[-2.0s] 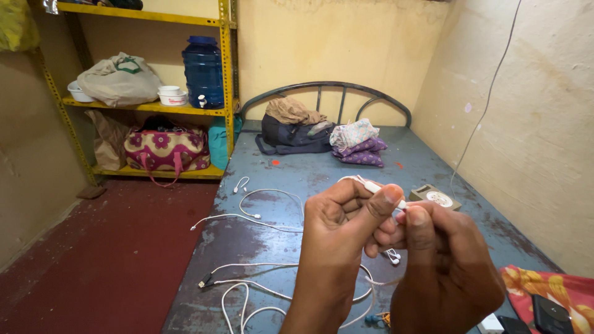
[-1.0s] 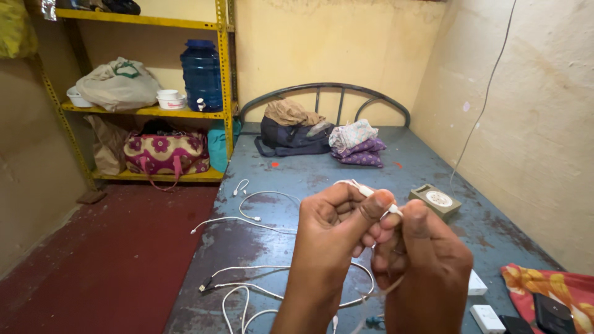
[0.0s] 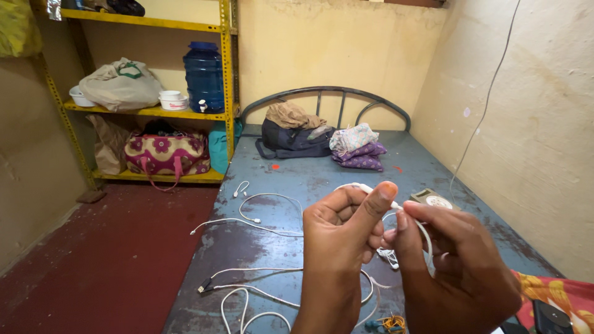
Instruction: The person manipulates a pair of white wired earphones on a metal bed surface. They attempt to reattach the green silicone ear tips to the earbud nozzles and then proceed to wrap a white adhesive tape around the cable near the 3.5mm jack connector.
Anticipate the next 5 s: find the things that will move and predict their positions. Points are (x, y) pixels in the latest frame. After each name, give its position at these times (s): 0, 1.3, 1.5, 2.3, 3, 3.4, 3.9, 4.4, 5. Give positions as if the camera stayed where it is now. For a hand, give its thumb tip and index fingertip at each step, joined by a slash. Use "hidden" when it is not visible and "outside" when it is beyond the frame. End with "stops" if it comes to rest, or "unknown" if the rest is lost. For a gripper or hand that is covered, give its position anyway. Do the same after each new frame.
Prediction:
white wired earphones with green tips: (370, 191) (379, 192) (376, 192) (359, 194) (367, 196) (363, 191) (366, 195) (364, 195) (365, 204)
left hand: (387, 187)/(380, 213) (401, 201)/(389, 214) (395, 201)/(389, 211) (374, 201)/(384, 191) (380, 202)/(383, 194) (375, 197)/(378, 192) (379, 201)/(383, 196) (376, 204)/(379, 199) (375, 214)/(381, 212)
right hand: (402, 214)/(415, 201) (415, 222)/(400, 216) (413, 218)/(394, 221) (392, 218)/(395, 206) (395, 217)/(399, 207) (396, 215)/(405, 210) (397, 213)/(404, 209) (398, 212)/(401, 210) (398, 225)/(380, 229)

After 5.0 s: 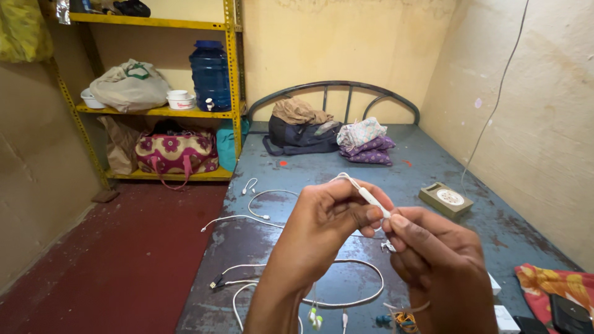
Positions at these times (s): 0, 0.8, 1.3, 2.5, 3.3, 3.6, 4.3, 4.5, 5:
white wired earphones with green tips: (371, 199) (353, 189) (362, 188) (361, 199) (351, 194) (357, 193) (365, 192) (365, 192) (364, 202)
left hand: (381, 210)/(388, 208) (362, 197)/(366, 191) (370, 195)/(376, 190) (371, 208)/(375, 208) (358, 201)/(363, 197) (367, 201)/(372, 196) (372, 200)/(376, 196) (374, 201)/(378, 197) (374, 214)/(377, 214)
right hand: (406, 221)/(387, 225) (385, 211)/(368, 210) (385, 207)/(392, 199) (388, 215)/(375, 219) (413, 206)/(373, 210) (389, 217)/(387, 203) (389, 214)/(396, 206) (390, 212)/(394, 207) (392, 219)/(375, 225)

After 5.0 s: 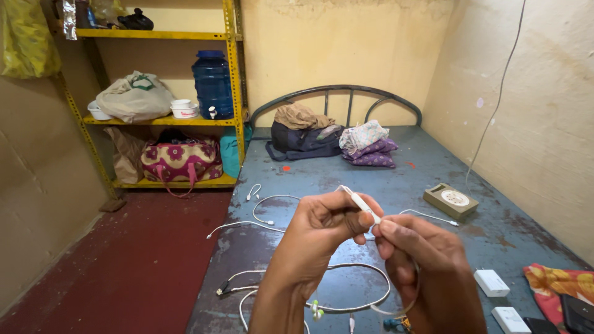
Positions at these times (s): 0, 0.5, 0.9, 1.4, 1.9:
white wired earphones with green tips: (363, 205) (342, 208) (343, 207) (345, 201) (356, 197)
left hand: (373, 217)/(376, 216) (348, 216)/(354, 216) (350, 215)/(357, 209) (354, 201)/(356, 192) (365, 200)/(365, 188)
right hand: (392, 221)/(375, 228) (362, 224)/(353, 230) (367, 218)/(356, 223) (379, 223)/(377, 209) (392, 221)/(395, 211)

